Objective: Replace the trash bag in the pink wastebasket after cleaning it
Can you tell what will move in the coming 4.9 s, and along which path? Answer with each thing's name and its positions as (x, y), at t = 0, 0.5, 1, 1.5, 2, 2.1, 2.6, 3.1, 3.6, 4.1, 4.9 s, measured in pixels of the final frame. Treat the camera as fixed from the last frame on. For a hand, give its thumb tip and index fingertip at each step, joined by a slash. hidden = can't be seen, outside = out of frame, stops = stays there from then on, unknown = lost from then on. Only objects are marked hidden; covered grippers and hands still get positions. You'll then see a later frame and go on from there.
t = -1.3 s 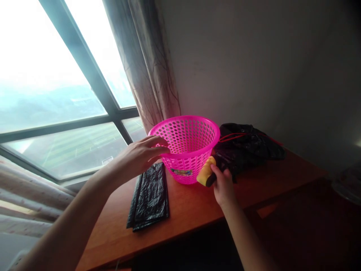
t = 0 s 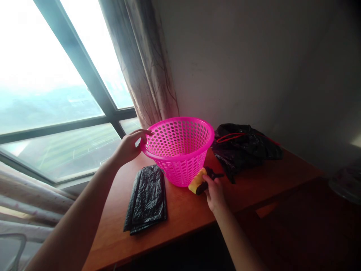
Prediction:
yellow cleaning cloth: (199, 181) (204, 182) (208, 183) (220, 189) (212, 188) (214, 185) (219, 185) stops
new black trash bag: (147, 199) (147, 199) (147, 199) (147, 199) (147, 199) (147, 199) (140, 198) (124, 216) (50, 260) (69, 227) (101, 239)
left hand: (143, 145)/(145, 146) (143, 144)/(145, 145) (137, 146)/(139, 133) (152, 185)/(152, 176) (153, 203)/(155, 193) (153, 206)/(155, 196) (142, 213)/(137, 202) (129, 225)/(127, 212) (109, 224)/(111, 210) (115, 215)/(124, 208) (128, 220)/(127, 209)

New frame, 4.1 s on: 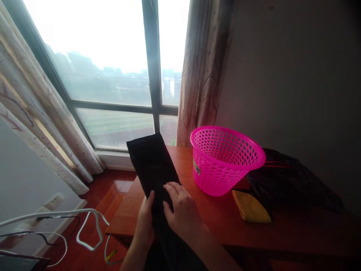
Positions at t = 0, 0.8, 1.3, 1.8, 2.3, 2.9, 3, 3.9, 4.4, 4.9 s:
new black trash bag: (160, 184) (177, 205) (182, 205) (184, 205) (180, 203) (190, 195) (197, 191) (194, 121) (190, 137) (192, 134)
left hand: (155, 192)/(159, 188) (166, 200)/(161, 191) (175, 203)/(173, 192) (178, 207)/(179, 194) (167, 201)/(158, 191) (167, 204)/(167, 200) (163, 194)/(162, 187) unknown
right hand: (167, 201)/(163, 184) (186, 196)/(183, 186) (189, 199)/(181, 193) (184, 202)/(179, 195) (191, 193)/(189, 198) (199, 189)/(196, 193) (205, 179)/(202, 184) (255, 120)/(250, 119) (228, 156)/(225, 156) (262, 161)/(242, 154)

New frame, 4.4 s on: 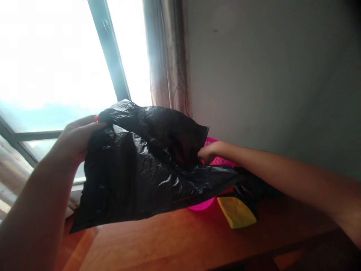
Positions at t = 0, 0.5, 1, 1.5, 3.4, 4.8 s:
new black trash bag: (149, 162) (142, 162) (160, 143) (196, 147) (193, 139) hidden
left hand: (108, 127)/(109, 121) (104, 127)/(105, 115) (129, 108)/(129, 106) (179, 124)/(174, 129) (153, 135)/(151, 131) unknown
right hand: (206, 165)/(204, 165) (230, 169)/(212, 164) unknown

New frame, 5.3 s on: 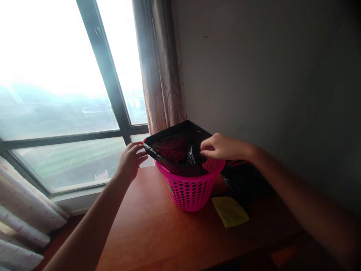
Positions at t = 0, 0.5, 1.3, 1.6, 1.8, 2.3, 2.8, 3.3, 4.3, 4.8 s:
new black trash bag: (180, 149) (183, 148) (185, 149) (185, 143) (183, 145) (185, 146) (185, 151) (189, 160) (190, 162) (189, 167)
left hand: (145, 147)/(143, 144) (161, 166)/(167, 161) (152, 167)/(156, 164) (158, 150)/(163, 149) (155, 149)/(161, 146) (169, 160)/(179, 156) (157, 177)/(163, 175) (156, 185)/(165, 182) (170, 139)/(167, 142) (172, 140)/(170, 144)
right hand: (200, 152)/(203, 153) (215, 152)/(206, 153) (227, 169)/(217, 159) (201, 169)/(186, 151) (194, 158)/(183, 151) (194, 154)/(185, 150) (227, 166)/(221, 166) (235, 173)/(225, 173) (195, 134)/(199, 138) (194, 136)/(198, 139)

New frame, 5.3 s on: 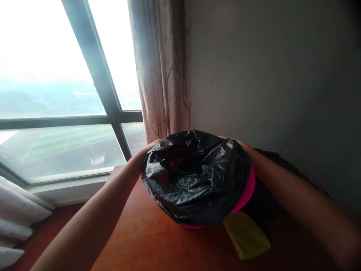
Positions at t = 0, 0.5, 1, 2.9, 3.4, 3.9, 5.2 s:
pink plastic wastebasket: (197, 224) (199, 226) (194, 222) (194, 222) (194, 222) (194, 222) (199, 217)
new black trash bag: (195, 177) (193, 171) (195, 166) (199, 173) (203, 177) (202, 178) (199, 171)
left hand: (171, 151)/(172, 146) (150, 155)/(155, 152) (150, 160)/(151, 156) unknown
right hand: (211, 149)/(211, 147) (244, 146)/(239, 144) (244, 171)/(245, 169) (207, 182)/(201, 174) (186, 189)/(181, 183) unknown

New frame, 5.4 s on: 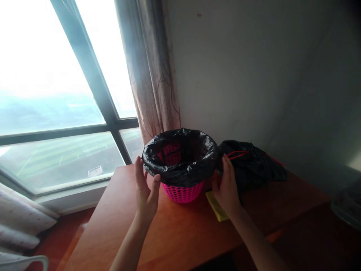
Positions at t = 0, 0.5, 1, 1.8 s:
pink plastic wastebasket: (183, 188) (183, 188) (183, 177) (203, 158)
new black trash bag: (180, 157) (180, 157) (181, 150) (203, 138)
left hand: (158, 175)/(138, 158) (151, 181)/(138, 169) (176, 185)/(164, 170) (199, 174)/(186, 160)
right hand: (216, 177)/(222, 158) (214, 190)/(217, 171) (199, 187)/(204, 168) (216, 172)/(217, 160)

